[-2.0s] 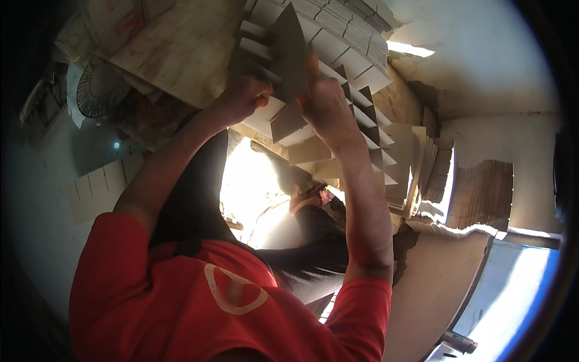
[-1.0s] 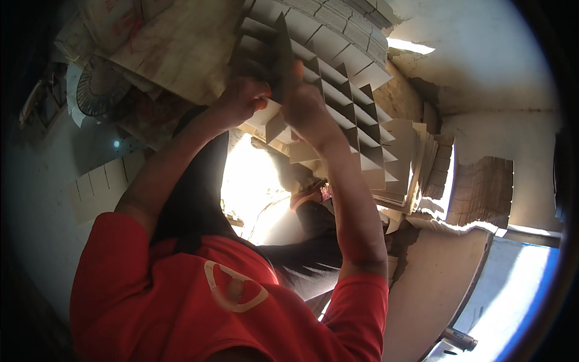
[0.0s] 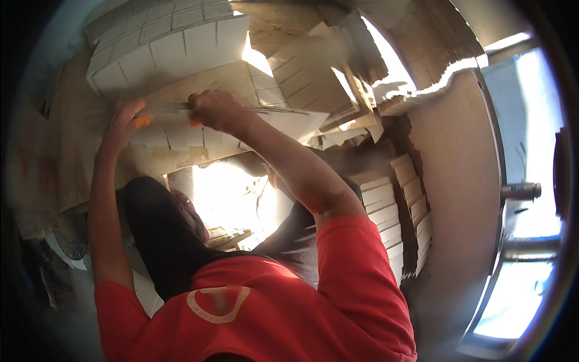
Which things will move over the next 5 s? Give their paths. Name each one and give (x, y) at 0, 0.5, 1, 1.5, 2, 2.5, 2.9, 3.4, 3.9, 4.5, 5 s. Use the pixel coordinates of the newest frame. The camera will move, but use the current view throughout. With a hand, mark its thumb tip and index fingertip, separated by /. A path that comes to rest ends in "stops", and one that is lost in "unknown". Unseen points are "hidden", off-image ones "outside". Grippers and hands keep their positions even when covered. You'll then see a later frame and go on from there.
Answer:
cardboard divider grid: (231, 125) (347, 159) (393, 230) (383, 225) (392, 206) stops
short slotted cardboard strip: hidden (310, 83) (310, 83) (310, 83) (310, 83) (312, 61) (304, 9) (261, 15) (256, 27) (249, 40) (249, 22)
long slotted cardboard strip: hidden hidden hidden hidden (170, 59) (170, 59) (172, 65) (170, 79) (177, 89) (195, 98) (205, 106)
left hand: (143, 124)/(142, 108) (232, 164)/(240, 132) (232, 160)/(241, 139) (224, 163)/(232, 145) (219, 164)/(218, 145) (183, 91)/(178, 73) (187, 39)/(190, 26) (203, 58)/(204, 57) (220, 72)/(221, 71) (238, 89)/(239, 86) (194, 47)/(193, 28)
right hand: (193, 122)/(196, 110) (359, 196)/(366, 178) (388, 244)/(397, 233) (379, 240)/(382, 235) (358, 111)/(366, 105) (344, 81)/(355, 82) (328, 50)/(340, 47) (285, 57)/(301, 37) (278, 66)/(290, 41) (261, 84)/(271, 49) (264, 75)/(272, 43)

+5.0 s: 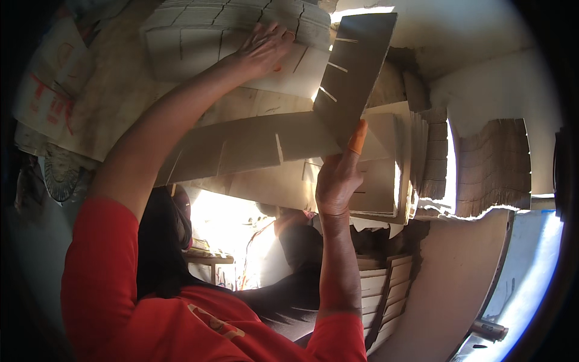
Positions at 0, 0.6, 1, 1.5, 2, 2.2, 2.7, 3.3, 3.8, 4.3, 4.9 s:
short slotted cardboard strip: (355, 80) (355, 67) (353, 80) (353, 80) (349, 77) (352, 77) (352, 85) (346, 95) (342, 102) (341, 92) (342, 96)
long slotted cardboard strip: (258, 145) (257, 153) (258, 158) (260, 156) (256, 159) (255, 164) (256, 180) (258, 176) (258, 173) (253, 180) (254, 178)
long slotted cardboard strip: (231, 59) (231, 58) (233, 74) (238, 90) (255, 130) (253, 128) (254, 146) (258, 148) (259, 145) (254, 149) (255, 151)
long slotted cardboard strip: hidden hidden hidden hidden (208, 65) (230, 72) (230, 73) (234, 84) (253, 111) (256, 118) (258, 120)
long slotted cardboard strip: hidden hidden hidden hidden hidden hidden hidden hidden (225, 52) (227, 55) (232, 66)
left hand: (277, 62)/(287, 40) (280, 49)/(289, 45) (290, 80)/(297, 79) (301, 97)/(309, 96) (282, 74)/(285, 59) (280, 63)/(276, 60) (283, 64)/(286, 65) (297, 79)/(298, 80) (303, 89)/(297, 67) (274, 46)/(284, 36) (277, 51)/(280, 49)
right hand: (336, 147)/(367, 124) (343, 148)/(374, 120) (341, 151)/(371, 124) (342, 151)/(369, 122) (338, 150)/(363, 120) (339, 154)/(363, 124) (343, 161)/(367, 133) (345, 166)/(362, 134) (335, 164)/(355, 139) (335, 163)/(355, 138) (343, 169)/(356, 139)

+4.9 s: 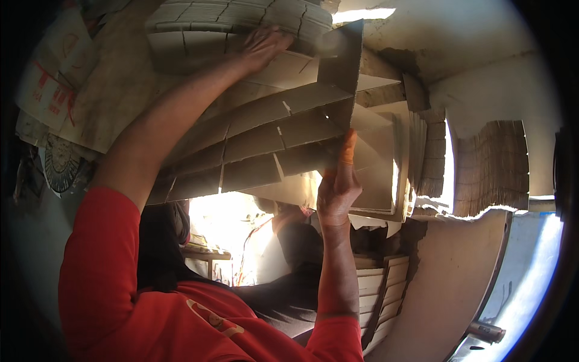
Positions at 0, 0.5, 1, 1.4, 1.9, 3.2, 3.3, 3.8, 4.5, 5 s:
short slotted cardboard strip: (338, 91) (330, 100) (315, 116) (316, 122) (313, 121) hidden hidden hidden hidden (318, 118)
long slotted cardboard strip: (251, 171) (250, 169) (246, 163) (242, 162) (240, 152) (234, 149) (234, 150) (223, 154) (221, 148) (230, 147)
long slotted cardboard strip: (252, 142) (251, 138) (245, 141) (246, 133) (244, 121) (221, 115) (220, 116) (219, 119) (217, 122) (229, 118)
long slotted cardboard strip: (255, 112) (254, 117) (247, 117) (248, 106) (245, 92) (212, 89) (211, 90) (214, 94) (216, 98) (231, 96)
long slotted cardboard strip: (231, 62) (234, 63) (247, 88) (249, 81) (246, 72) (210, 70) (209, 70) (197, 71) (195, 69) (219, 69)
short slotted cardboard strip: hidden hidden (370, 164) (370, 164) (364, 161) (325, 106) (328, 106) (304, 112) (275, 109) (265, 121)
left hand: (276, 48)/(278, 45) (282, 56)/(285, 55) (273, 76)/(275, 66) (219, 107)/(222, 93) (204, 87)/(215, 71) (218, 148)/(223, 137) (217, 146)/(219, 141) (229, 121)/(234, 105) (224, 89)/(221, 83) (225, 86)/(231, 77)
right hand: (340, 163)/(352, 132) (337, 167)/(348, 133) (327, 168)/(327, 133) (331, 165)/(329, 131) (375, 177)/(399, 169) (365, 143)/(399, 100) (365, 142)/(398, 100) (343, 145)/(365, 100) (314, 149)/(319, 100) (275, 169)/(286, 130)

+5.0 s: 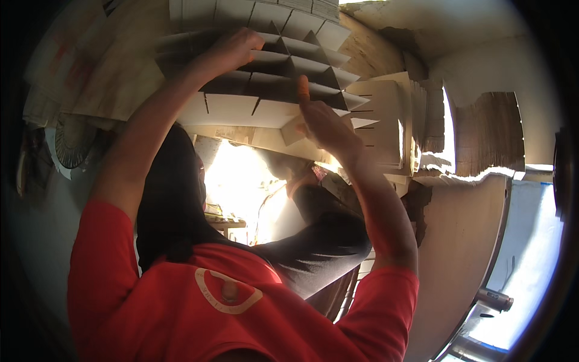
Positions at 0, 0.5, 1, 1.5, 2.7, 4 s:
long slotted cardboard strip: (249, 110) (258, 116) (258, 116) (258, 116) (245, 110) (232, 106)
long slotted cardboard strip: (249, 83) (268, 90) stops
long slotted cardboard strip: (240, 40) (260, 44) stops
short slotted cardboard strip: (291, 77) (302, 83) stops
short slotted cardboard strip: (378, 118) (378, 118) (378, 118) (381, 117) (261, 48) (245, 59)
left hand: (248, 53)/(254, 45) (314, 109)/(321, 95) (301, 107)/(313, 88) (210, 95)/(210, 74) (222, 100)/(228, 94) (222, 72)/(224, 61)
right hand: (298, 121)/(305, 89) (361, 127)/(363, 115) (389, 139)/(407, 130) (393, 131)/(401, 143) (319, 74)/(339, 37) (274, 94)/(275, 46)

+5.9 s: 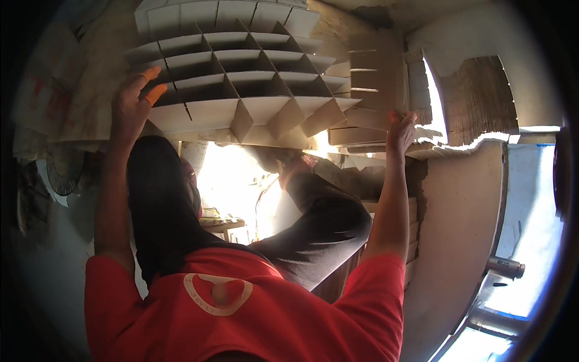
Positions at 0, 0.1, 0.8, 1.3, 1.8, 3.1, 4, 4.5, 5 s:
long slotted cardboard strip: (249, 112) (249, 112) hidden hidden hidden (229, 100) hidden hidden hidden
long slotted cardboard strip: (240, 85) (240, 85) hidden hidden hidden (223, 73) hidden hidden hidden
long slotted cardboard strip: (233, 62) (233, 62) hidden hidden hidden (215, 52) hidden hidden hidden
long slotted cardboard strip: (228, 42) (228, 42) hidden hidden hidden (210, 36) hidden hidden hidden
short slotted cardboard strip: (375, 81) (381, 75) (153, 48) (141, 62) (130, 81) (178, 74) hidden hidden hidden
cardboard divider grid: hidden hidden (149, 80) (140, 84) (181, 78) (223, 65) (409, 235) (386, 269) (373, 258)
left hand: (159, 88)/(157, 68) (157, 89)/(154, 69) (172, 116)/(168, 102) (174, 116)/(170, 111) (176, 116)/(172, 112) (172, 82)/(179, 32) (278, 175)/(310, 147) (262, 163)/(286, 149) (240, 173)/(254, 155)
right hand: (390, 114)/(397, 117) (398, 108)/(406, 110) (244, 50)/(255, 16) (227, 58)/(231, 24) (209, 82)/(207, 48) (257, 54)/(283, 34) (372, 226)/(393, 202) (377, 282)/(387, 276) (360, 273)/(370, 266)

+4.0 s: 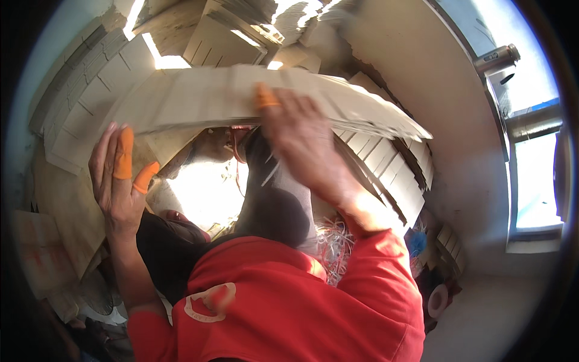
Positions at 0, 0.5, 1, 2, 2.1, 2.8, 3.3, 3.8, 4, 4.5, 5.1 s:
cardboard divider grid: (262, 98) (387, 154) (374, 155) hidden hidden hidden hidden (319, 111) stops
short slotted cardboard strip: (222, 47) (222, 47) (222, 47) (227, 52) (227, 46) (153, 25) (152, 19) (148, 32) (148, 38) (153, 42) (142, 35)
long slotted cardboard strip: hidden (104, 99) (104, 99) (104, 99) (104, 99) (108, 104) (108, 107) (116, 121) (121, 120) (151, 128) (143, 124)
left hand: (151, 158)/(129, 126) (178, 160)/(174, 136) (178, 180)/(172, 160) (155, 177)/(145, 162) (146, 169)/(136, 154) (115, 80)/(106, 66) (113, 79)/(112, 76) (141, 89)/(141, 88) (146, 89)/(146, 88) (150, 98)/(143, 86) (109, 74)/(108, 64)
right hand: (281, 125)/(270, 89) (394, 172)/(398, 159) (375, 176)/(379, 163) (254, 50)/(262, 35) (258, 39)/(267, 33) (183, 42)/(182, 16) (179, 40)/(181, 12) (176, 49)/(170, 24) (176, 54)/(171, 30) (176, 65)/(175, 57) (168, 60)/(168, 46)

